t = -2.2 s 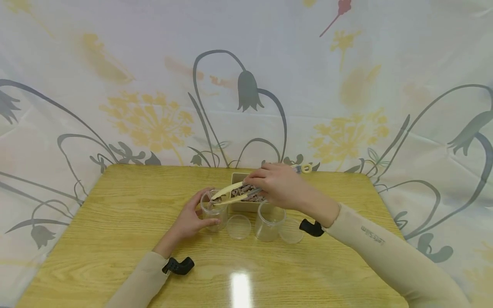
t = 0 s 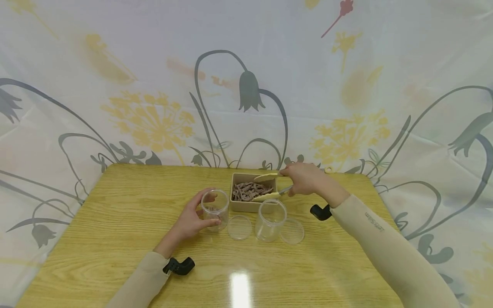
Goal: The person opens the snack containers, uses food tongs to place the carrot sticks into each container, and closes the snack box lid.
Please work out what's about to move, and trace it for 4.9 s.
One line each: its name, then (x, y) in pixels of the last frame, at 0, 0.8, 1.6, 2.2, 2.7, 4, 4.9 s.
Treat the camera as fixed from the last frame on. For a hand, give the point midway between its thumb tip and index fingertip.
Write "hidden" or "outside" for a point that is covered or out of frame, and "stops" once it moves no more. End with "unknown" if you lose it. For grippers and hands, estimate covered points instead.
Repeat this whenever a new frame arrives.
yellow-tipped metal food tongs: (281, 184) (279, 179) (275, 185) (278, 181) (279, 184) (285, 172) (272, 168)
small bunch of purplish-brown snack sticks: hidden hidden hidden hidden hidden (247, 178) (228, 172)
right hand: (284, 184) (284, 181) (277, 186) (281, 182) (282, 186) (289, 173) (277, 170)

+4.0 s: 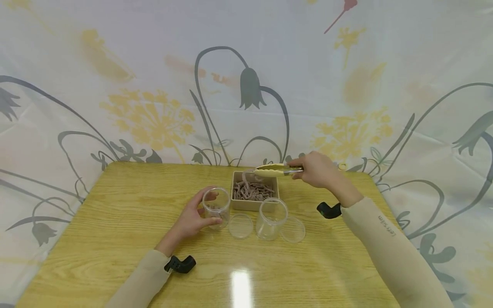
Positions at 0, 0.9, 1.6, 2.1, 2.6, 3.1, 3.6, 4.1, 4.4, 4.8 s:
yellow-tipped metal food tongs: (287, 170) (274, 166) (253, 182) (250, 184) (251, 182) (251, 181) (248, 184) (245, 185) (242, 187) (236, 190)
small bunch of purplish-brown snack sticks: (248, 177) (229, 171) (212, 194) (212, 198) (212, 196) (214, 196) (212, 197) (212, 199) (212, 200) (213, 203)
right hand: (290, 172) (278, 169) (261, 182) (256, 185) (258, 183) (259, 176) (253, 179) (252, 180) (250, 183) (244, 187)

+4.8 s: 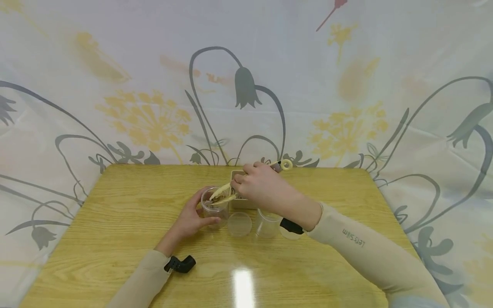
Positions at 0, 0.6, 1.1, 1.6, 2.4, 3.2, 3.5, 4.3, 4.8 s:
yellow-tipped metal food tongs: (233, 189) (251, 180) (271, 173) (272, 180) (271, 177) (270, 185) (270, 185) (280, 172) (272, 170)
small bunch of purplish-brown snack sticks: hidden hidden hidden hidden hidden hidden hidden (247, 176) (235, 175)
right hand: (241, 186) (258, 175) (276, 174) (276, 180) (276, 178) (274, 188) (275, 186) (283, 174) (275, 171)

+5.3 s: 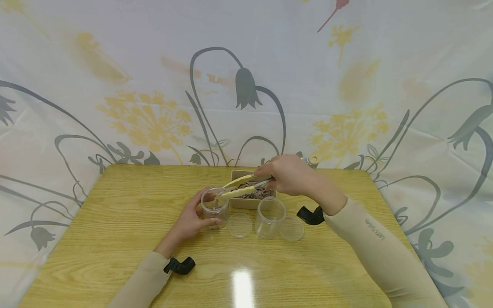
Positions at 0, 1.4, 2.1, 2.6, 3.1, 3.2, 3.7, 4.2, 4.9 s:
yellow-tipped metal food tongs: (256, 181) (245, 183) (253, 174) (256, 172) (258, 174) (261, 174) (265, 180) (260, 183) (264, 181)
right hand: (262, 183) (251, 183) (259, 175) (260, 174) (263, 175) (265, 176) (268, 181) (264, 182) (268, 182)

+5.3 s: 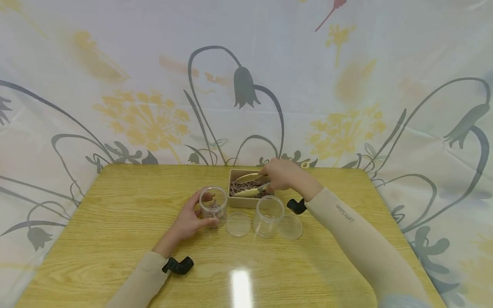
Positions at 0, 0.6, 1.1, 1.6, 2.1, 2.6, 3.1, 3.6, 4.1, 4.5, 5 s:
yellow-tipped metal food tongs: (260, 183) (261, 185) (267, 179) (271, 172) (272, 167) (264, 169) (250, 182) (247, 187) (242, 185) (235, 183) (227, 185)
bunch of purplish-brown snack sticks: hidden (235, 187) (237, 179) (238, 173) (237, 168) (224, 171) (210, 187) (209, 192) (208, 195) (209, 197) (210, 200)
right hand: (266, 183) (264, 186) (270, 181) (275, 174) (276, 169) (267, 171) (256, 184) (253, 188) (250, 185) (243, 181) (232, 181)

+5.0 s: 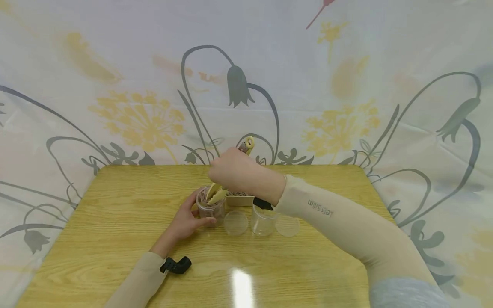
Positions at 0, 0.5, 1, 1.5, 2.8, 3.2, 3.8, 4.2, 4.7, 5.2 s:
yellow-tipped metal food tongs: (223, 184) (221, 185) (224, 175) (247, 166) (271, 177) (271, 179) (271, 172) (273, 169) (272, 168) (270, 164)
small bunch of purplish-brown snack sticks: hidden hidden hidden hidden hidden hidden (243, 180) (240, 176) (238, 173) (233, 171)
right hand: (227, 179) (225, 178) (233, 171) (249, 169) (275, 178) (275, 179) (276, 174) (277, 171) (276, 170) (274, 167)

